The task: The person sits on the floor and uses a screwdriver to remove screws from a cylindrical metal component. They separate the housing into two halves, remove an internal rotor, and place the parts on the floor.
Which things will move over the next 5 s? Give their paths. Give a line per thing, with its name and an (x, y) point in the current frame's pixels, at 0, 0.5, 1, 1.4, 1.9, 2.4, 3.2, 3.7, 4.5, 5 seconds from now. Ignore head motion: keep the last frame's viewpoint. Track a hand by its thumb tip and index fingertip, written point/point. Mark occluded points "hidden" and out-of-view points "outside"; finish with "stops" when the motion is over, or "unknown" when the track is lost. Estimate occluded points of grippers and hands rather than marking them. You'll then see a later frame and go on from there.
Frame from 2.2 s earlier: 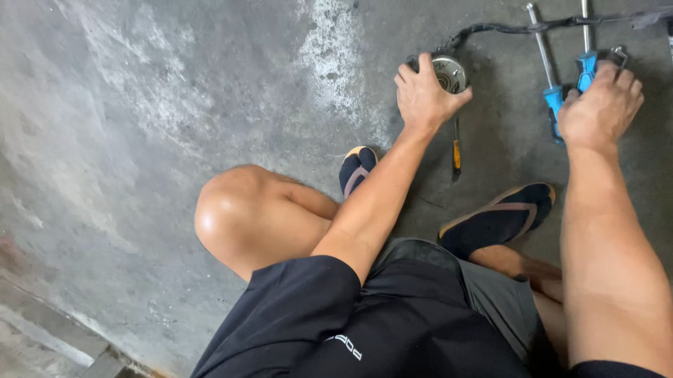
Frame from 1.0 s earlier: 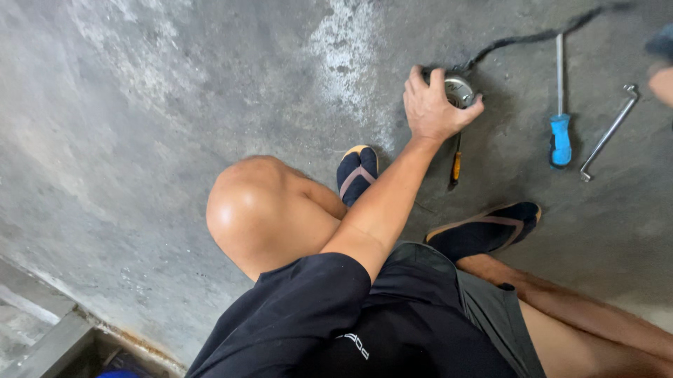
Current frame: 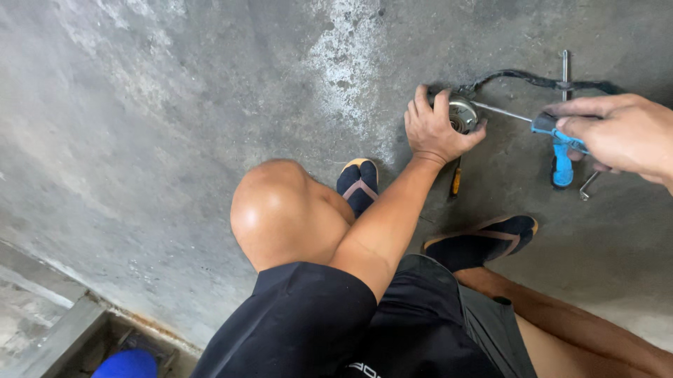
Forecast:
cylindrical metal motor: (456, 113) (447, 114) (443, 122) (439, 129) (431, 129) (429, 131) (421, 148) (424, 172) (431, 184) (437, 190)
blue and black screwdriver: (534, 123) (489, 136) (481, 146) (487, 138) (458, 141) (448, 144) (424, 165) (476, 197) (469, 207) (466, 213)
black cable with red connector: (563, 85) (563, 85) (563, 85) (563, 85) (563, 85) (563, 85) (563, 85) (563, 85) (563, 85) (532, 96)
left hand: (482, 122)/(448, 90) (472, 123)/(437, 93) (466, 131)/(432, 101) (462, 138)/(427, 109) (456, 139)/(421, 106) (454, 143)/(419, 108) (444, 158)/(412, 123) (447, 194)/(412, 148) (441, 207)/(428, 164) (439, 212)/(441, 167)
right hand: (569, 127)/(558, 120) (496, 151)/(503, 132) (492, 159)/(496, 138) (498, 151)/(501, 133) (468, 158)/(468, 137) (456, 156)/(460, 134) (422, 203)/(433, 173) (470, 218)/(488, 211) (473, 195)/(484, 168) (503, 166)/(500, 155)

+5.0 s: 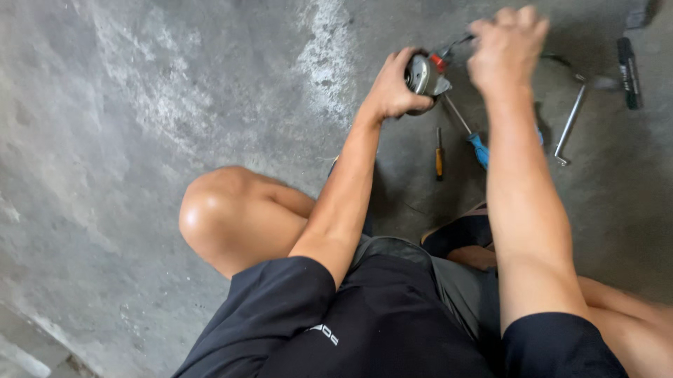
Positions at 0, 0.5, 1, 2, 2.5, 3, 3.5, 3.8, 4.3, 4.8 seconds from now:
cylindrical metal motor: (423, 76) (418, 56) (422, 67) (400, 86) (386, 59) (411, 1) (556, 48) (562, 65) (567, 64) (560, 59)
black cable with red connector: (510, 44) (494, 44) (467, 25) (419, 56) (444, 67) (355, 47) stops
left hand: (428, 101)/(422, 49) (384, 51)/(419, 47) (390, 50)/(428, 54) (368, 57)/(404, 65) (348, 45)/(402, 37) outside (572, 55)/(596, 8) (550, 120)/(588, 22) (550, 120)/(599, 13) (556, 108)/(596, 20)
right hand: (483, 45)/(478, 32) (477, 70)/(472, 61) (416, 35)/(426, 11) (431, 59)/(420, 42) (469, 63)/(467, 57) (455, 57)/(471, 28) (514, 126)/outside (534, 139)/outside (563, 144)/outside (553, 144)/outside

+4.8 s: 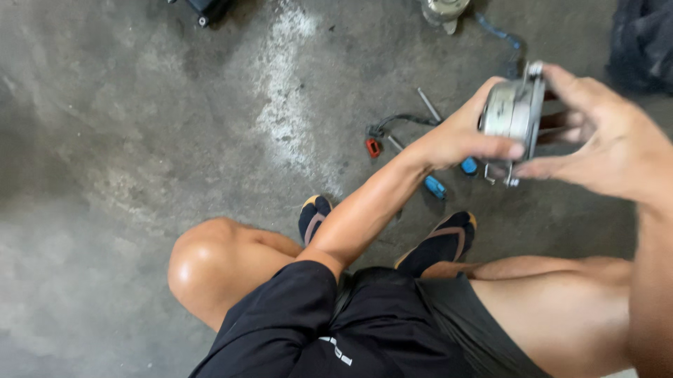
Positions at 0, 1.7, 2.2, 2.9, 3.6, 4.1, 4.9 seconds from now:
cylindrical metal motor: (512, 119) hidden (420, 53) (427, 61) (432, 62) (442, 59) (447, 62)
small orange screwdriver: hidden (390, 187) (466, 154) (460, 133) (470, 129) (514, 120) (522, 114)
right hand: (523, 177)/(537, 69) (385, 204)/(400, 193) (503, 165)/(502, 155) (509, 134)/(511, 116) (512, 134)/(514, 114) (541, 133)/(539, 120) (538, 122)/(538, 111)

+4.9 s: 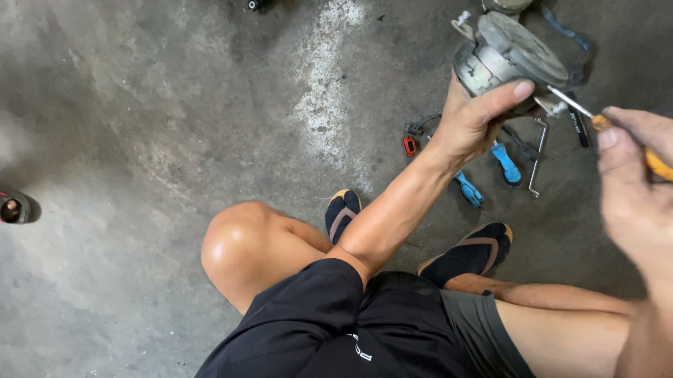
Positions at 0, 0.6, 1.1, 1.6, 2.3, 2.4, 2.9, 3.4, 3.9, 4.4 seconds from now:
cylindrical metal motor: (509, 61) (509, 63) (524, 71) (509, 69) (515, 76) (514, 76) (503, 76) (503, 69) (563, 97) (633, 90)
small orange screwdriver: (608, 126) (595, 139) (635, 131) (639, 154) (605, 147) (604, 144) (581, 135) (602, 134) (654, 141) outside
left hand: (525, 87)/(528, 70) (530, 92)/(524, 75) (535, 105)/(526, 51) (546, 121)/(465, 34) (554, 102)/(486, 35) (553, 103)/(485, 34) (547, 104)/(466, 40) (543, 99)/(464, 37) (581, 151)/(530, 59) (560, 136)/(569, 36)
right hand: (610, 136)/(611, 123) (604, 153)/(608, 135) (640, 140)/(630, 129) (654, 184)/(654, 162) (610, 160)/(617, 140) (608, 157)/(617, 136) (593, 156)/(600, 137) (603, 149)/(620, 135) (531, 159)/(639, 113) (583, 150)/(671, 99)

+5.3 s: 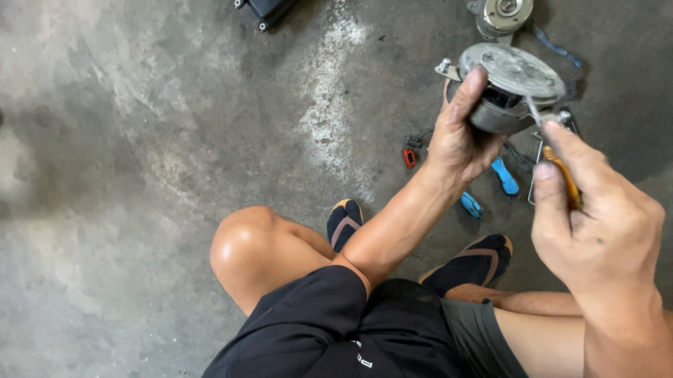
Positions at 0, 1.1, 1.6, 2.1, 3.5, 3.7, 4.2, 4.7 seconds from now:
cylindrical metal motor: (509, 88) (503, 86) (508, 98) (511, 83) (502, 111) (504, 112) (499, 115) (491, 110)
small orange screwdriver: (553, 158) (549, 162) (541, 146) (597, 179) (538, 176) (533, 171) (511, 132) (509, 165)
left hand: (471, 80)/(499, 75) (544, 122)/(468, 65) (550, 134)/(466, 73) (521, 138)/(476, 50) (467, 116)/(519, 111) (467, 116)/(519, 115) (458, 121)/(527, 125) (464, 127)/(513, 125)
right hand: (543, 161)/(553, 129) (546, 162)/(555, 136) (539, 151)/(549, 126) (587, 189)/(589, 161) (538, 183)/(549, 157) (538, 179)/(545, 154) (501, 171)/(522, 145) (501, 173)/(521, 152)

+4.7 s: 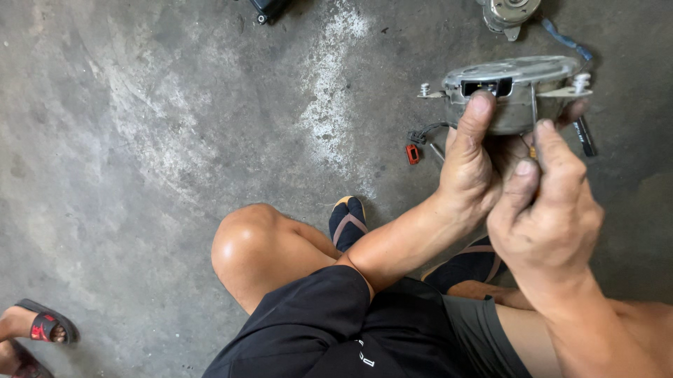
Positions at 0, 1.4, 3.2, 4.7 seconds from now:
cylindrical metal motor: (509, 93) (521, 75) (421, 75) (444, 52)
blue and black screwdriver: (437, 152) (437, 152) (437, 152) (439, 193)
small orange screwdriver: (533, 149) (584, 181) (435, 206) (433, 225)
left hand: (481, 112)/(532, 109) (516, 142)/(475, 55) (415, 59)/(400, 43) (399, 52)/(453, 41)
right hand: (525, 158)/(547, 134) (588, 195)/(586, 167) (438, 207)/(441, 198) (459, 191)/(475, 182)

